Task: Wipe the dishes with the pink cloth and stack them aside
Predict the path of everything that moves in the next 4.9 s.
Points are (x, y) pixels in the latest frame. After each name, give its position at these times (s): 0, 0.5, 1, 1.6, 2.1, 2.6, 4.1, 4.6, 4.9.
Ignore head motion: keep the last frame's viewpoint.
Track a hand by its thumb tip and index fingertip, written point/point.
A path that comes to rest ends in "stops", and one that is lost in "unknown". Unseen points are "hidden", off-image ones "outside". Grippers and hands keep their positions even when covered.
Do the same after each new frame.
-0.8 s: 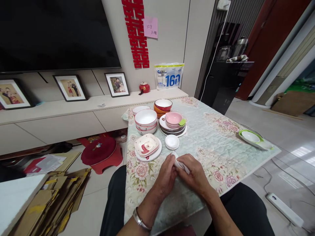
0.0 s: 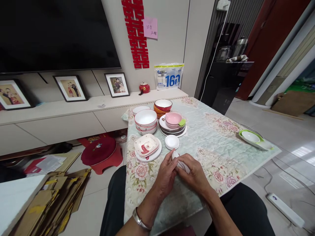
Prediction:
small white dish: (175, 157) (176, 156) (177, 156) (177, 156) (177, 156) (176, 161) (180, 159) (175, 163) (181, 159)
pink cloth: (183, 167) (184, 166) (185, 165) (185, 166) (185, 167) (187, 171) (190, 177) (178, 165) (195, 178)
left hand: (177, 157)/(177, 151) (178, 158)/(178, 152) (177, 158)/(180, 153) (178, 158)/(180, 153) (177, 157)/(180, 156) (171, 153)/(180, 156) (178, 158)/(184, 154) (173, 155)/(178, 156) (178, 158)/(182, 158)
right hand: (178, 166)/(174, 162) (179, 165)/(175, 160) (180, 166)/(177, 161) (181, 166)/(177, 162) (179, 167)/(176, 163) (182, 173)/(177, 169) (183, 167)/(181, 167) (177, 169)/(171, 158) (185, 162)/(182, 155)

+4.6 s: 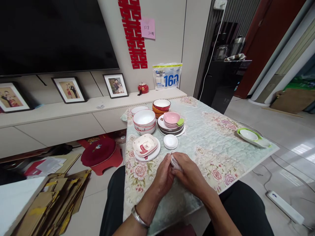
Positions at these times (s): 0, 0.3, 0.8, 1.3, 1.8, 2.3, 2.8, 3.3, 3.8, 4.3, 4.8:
small white dish: (173, 162) (179, 158) (179, 158) (172, 164) (174, 164) (178, 157) (181, 164) (178, 161) (182, 164) (177, 160) (180, 161)
pink cloth: (176, 165) (193, 177) (191, 173) (190, 172) (189, 172) (188, 171) (191, 174) (185, 174) (190, 176) (183, 171) (189, 175)
left hand: (171, 154)/(176, 155) (176, 157)/(180, 157) (181, 162)/(177, 160) (183, 166)/(181, 163) (184, 167)/(181, 164) (182, 165)/(177, 163) (183, 165)/(184, 166) (182, 165)/(181, 163) (182, 163)/(185, 163) (180, 163)/(180, 161) (184, 169)/(181, 159)
right hand: (175, 168)/(170, 157) (183, 161)/(180, 155) (187, 155)/(187, 151) (176, 161)/(171, 159) (179, 160)/(174, 158) (187, 151)/(184, 148) (188, 156)/(185, 151) (184, 155)/(179, 151) (189, 154)/(185, 148) (182, 156)/(177, 150) (188, 153)/(185, 147)

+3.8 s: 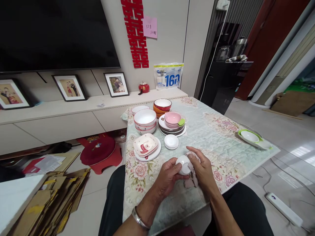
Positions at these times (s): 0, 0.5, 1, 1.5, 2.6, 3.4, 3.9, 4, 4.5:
small white dish: (183, 165) (178, 161) (181, 162) (176, 160) (178, 159) (182, 161) (179, 161) (178, 159) (180, 157)
pink cloth: (191, 177) (184, 172) (190, 175) (183, 174) (187, 168) (189, 175) (186, 170) (186, 171) (189, 175)
left hand: (183, 164)/(186, 164) (182, 163)/(181, 161) (185, 169)/(182, 159) (183, 166)/(180, 157) (183, 165)/(181, 157) (186, 168)/(183, 165) (185, 168)/(182, 164) (183, 166)/(180, 160) (180, 160)/(179, 153)
right hand: (190, 154)/(186, 148) (184, 157)/(178, 151) (189, 154)/(186, 148) (182, 158)/(176, 152) (185, 157)/(184, 155) (191, 153)/(188, 150) (185, 155)/(181, 150) (186, 154)/(182, 149) (187, 156)/(186, 149)

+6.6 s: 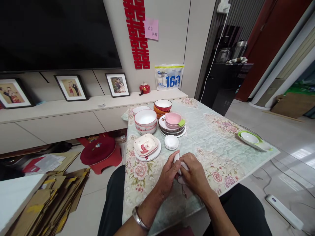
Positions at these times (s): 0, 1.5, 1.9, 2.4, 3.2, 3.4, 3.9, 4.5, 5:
pink cloth: (183, 176) (191, 180) (187, 171) (187, 168) (186, 174) (188, 172) (189, 177) (189, 173) (182, 167)
left hand: (179, 160)/(179, 152) (180, 161)/(177, 159) (185, 165)/(182, 161) (187, 169)/(185, 166) (187, 172)/(185, 168) (185, 169)/(183, 161) (188, 170)/(185, 170) (185, 168)/(180, 166) (185, 167)/(183, 165)
right hand: (181, 163)/(178, 164) (189, 157)/(188, 152) (185, 159)/(184, 152) (184, 158)/(180, 153) (189, 155)/(183, 152) (190, 152)/(184, 149) (187, 160)/(182, 155) (191, 151)/(187, 149) (180, 163)/(175, 157)

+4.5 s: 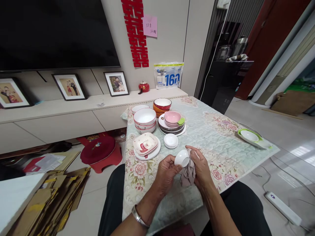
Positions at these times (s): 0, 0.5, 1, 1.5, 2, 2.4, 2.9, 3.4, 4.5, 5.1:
small white dish: (182, 158) (177, 163) (179, 157) (177, 157) (182, 163) (177, 161) (181, 161) (178, 159) (185, 151) (184, 150)
pink cloth: (188, 172) (182, 165) (186, 172) (185, 169) (189, 174) (182, 165) (189, 174) (184, 168) (189, 167) (190, 164)
left hand: (184, 167)/(180, 164) (184, 166)/(183, 164) (182, 164)/(179, 162) (182, 164)/(179, 161) (184, 166)/(182, 166) (183, 165)/(180, 165) (183, 163)/(182, 161) (183, 165)/(180, 164) (188, 154)/(186, 155) (186, 152)/(183, 153)
right hand: (191, 150)/(186, 147) (180, 162)/(174, 156) (188, 152)/(184, 146) (186, 154)/(181, 146) (189, 154)/(187, 145) (182, 158)/(177, 150) (189, 154)/(185, 149) (185, 156)/(180, 148) (194, 148)/(190, 143) (192, 142)/(186, 140)

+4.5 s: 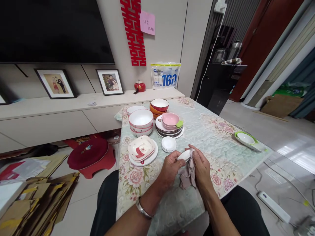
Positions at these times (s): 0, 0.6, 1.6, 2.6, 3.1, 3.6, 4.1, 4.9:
pink cloth: (188, 173) (189, 170) (191, 172) (192, 169) (193, 169) (199, 163) (185, 156) (191, 172)
left hand: (188, 160)/(185, 161) (185, 158)/(182, 158) (185, 157)/(185, 154) (182, 155)/(183, 152) (183, 153)/(185, 152) (174, 147)/(185, 151) (175, 148)/(186, 153) (187, 158)/(184, 146)
right hand: (193, 152)/(188, 146) (191, 146)/(185, 143) (190, 148)/(187, 143) (193, 147)/(189, 142) (191, 151)/(190, 146) (204, 144)/(199, 143) (185, 158)/(183, 153) (187, 154)/(185, 154)

